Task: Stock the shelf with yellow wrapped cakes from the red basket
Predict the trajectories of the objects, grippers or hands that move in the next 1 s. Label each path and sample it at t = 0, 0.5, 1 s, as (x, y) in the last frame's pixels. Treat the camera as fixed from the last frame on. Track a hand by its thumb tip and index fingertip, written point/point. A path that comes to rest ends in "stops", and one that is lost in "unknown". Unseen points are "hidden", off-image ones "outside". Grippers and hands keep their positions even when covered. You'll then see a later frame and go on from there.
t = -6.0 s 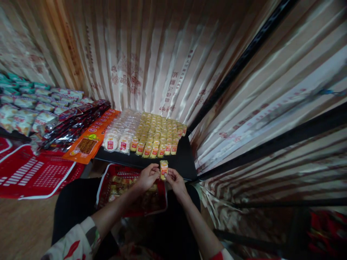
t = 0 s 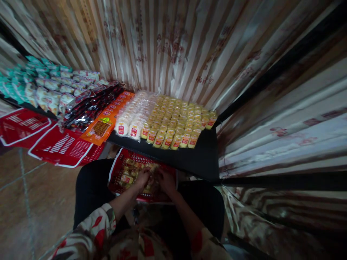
yellow wrapped cake: (153, 171) (152, 177) (175, 173)
left hand: (153, 172)/(152, 170) (146, 177)/(150, 172) (167, 165)/(171, 173)
right hand: (159, 176)/(155, 172) (160, 182)/(155, 173) (182, 179)/(177, 171)

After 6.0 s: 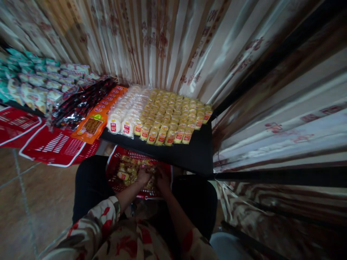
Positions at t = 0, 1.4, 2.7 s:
yellow wrapped cake: (151, 170) (183, 167) (211, 136)
left hand: (152, 174)/(153, 168) (183, 157)/(184, 160) (202, 147)/(205, 143)
right hand: (158, 176)/(156, 166) (186, 173)/(184, 164) (210, 139)/(217, 131)

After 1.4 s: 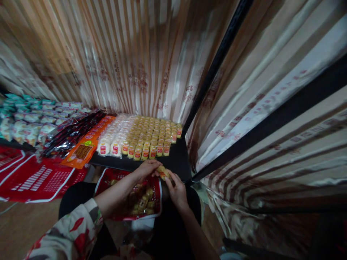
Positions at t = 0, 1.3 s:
yellow wrapped cake: (164, 173) (181, 146)
left hand: (162, 164)/(163, 166) (176, 155)/(178, 151)
right hand: (167, 178)/(165, 171) (182, 148)/(186, 142)

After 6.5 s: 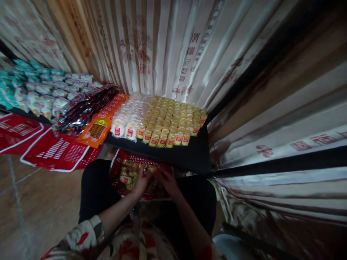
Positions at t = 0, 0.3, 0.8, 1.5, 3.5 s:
yellow wrapped cake: (152, 169) (168, 172) (185, 160) (199, 146) (194, 133)
left hand: (152, 172)/(149, 167) (163, 172)/(163, 171) (183, 165)/(182, 165) (195, 155)/(195, 149) (200, 144)/(199, 141)
right hand: (158, 176)/(157, 170) (171, 175)/(170, 163) (188, 167)/(187, 165) (202, 152)/(204, 146) (201, 138)/(201, 134)

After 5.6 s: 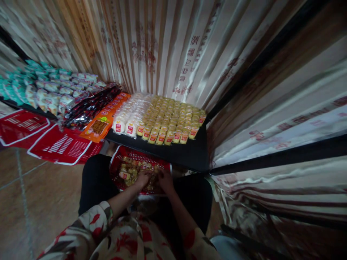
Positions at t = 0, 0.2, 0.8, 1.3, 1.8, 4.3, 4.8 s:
yellow wrapped cake: (153, 173) (155, 171) (161, 168) (178, 157) (194, 143) (197, 133) (197, 133)
left hand: (151, 176)/(154, 174) (152, 173)/(154, 172) (161, 170)/(162, 166) (178, 158)/(177, 157) (198, 143)/(199, 134) (203, 118)/(201, 119) (203, 117)/(206, 116)
right hand: (160, 173)/(157, 169) (162, 172)/(159, 168) (168, 165)/(167, 167) (183, 160)/(183, 155) (198, 147)/(200, 141) unknown

